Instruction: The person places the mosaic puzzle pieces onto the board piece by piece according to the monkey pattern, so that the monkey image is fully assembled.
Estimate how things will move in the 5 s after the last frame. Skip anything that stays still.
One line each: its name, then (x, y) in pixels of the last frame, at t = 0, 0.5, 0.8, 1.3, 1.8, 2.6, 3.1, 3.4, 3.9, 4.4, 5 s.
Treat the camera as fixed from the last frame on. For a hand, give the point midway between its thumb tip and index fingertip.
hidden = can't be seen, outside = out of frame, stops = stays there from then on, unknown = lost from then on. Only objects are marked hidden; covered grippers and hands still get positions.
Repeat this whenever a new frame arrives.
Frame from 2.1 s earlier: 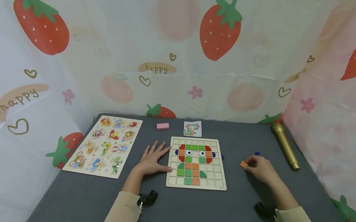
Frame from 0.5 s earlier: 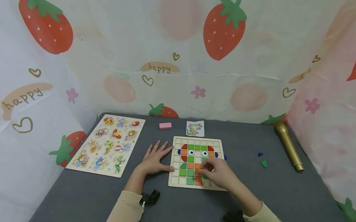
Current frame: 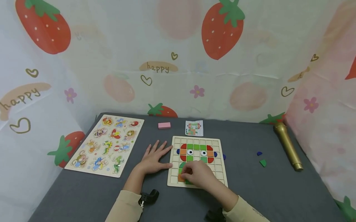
green quarter-circle tile: (263, 163) (263, 163) (263, 163) (263, 163) (263, 164) (262, 165) (249, 159) (240, 158) (215, 163) (194, 170) (173, 177)
right hand: (179, 172) (182, 171) (200, 163) (236, 157) (252, 161) (254, 162) (239, 157) (228, 155) (211, 160) (193, 165) (173, 171)

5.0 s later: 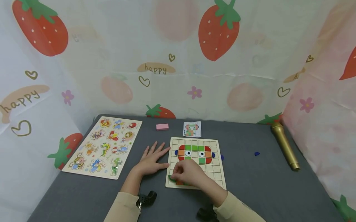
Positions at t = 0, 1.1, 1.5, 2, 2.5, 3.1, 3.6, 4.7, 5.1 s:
blue semicircle tile: (257, 154) (257, 154) (255, 154) (254, 154) (252, 155) (240, 148) (222, 150) (180, 168) (173, 171)
right hand: (171, 172) (194, 156) (225, 146) (245, 148) (245, 152) (234, 145) (217, 148) (178, 163) (171, 165)

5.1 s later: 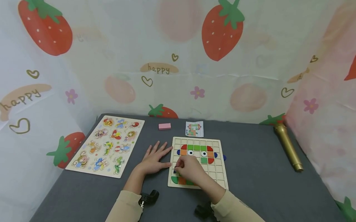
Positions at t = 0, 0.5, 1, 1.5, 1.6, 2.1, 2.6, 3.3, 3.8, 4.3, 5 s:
blue semicircle tile: (225, 158) (225, 158) (225, 158) (225, 158) (225, 158) (225, 158) (225, 158) (228, 165) (227, 166) (224, 158) (194, 161)
right hand: (173, 165) (171, 166) (177, 157) (203, 149) (208, 150) (219, 154) (218, 157) (221, 162) (222, 164) (218, 155) (191, 155)

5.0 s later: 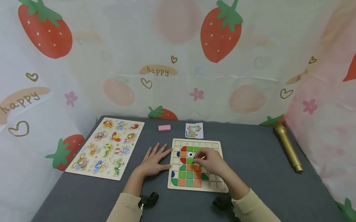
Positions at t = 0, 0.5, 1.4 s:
blue semicircle tile: (194, 162) (177, 166) hidden
right hand: (191, 157) (175, 160) unknown

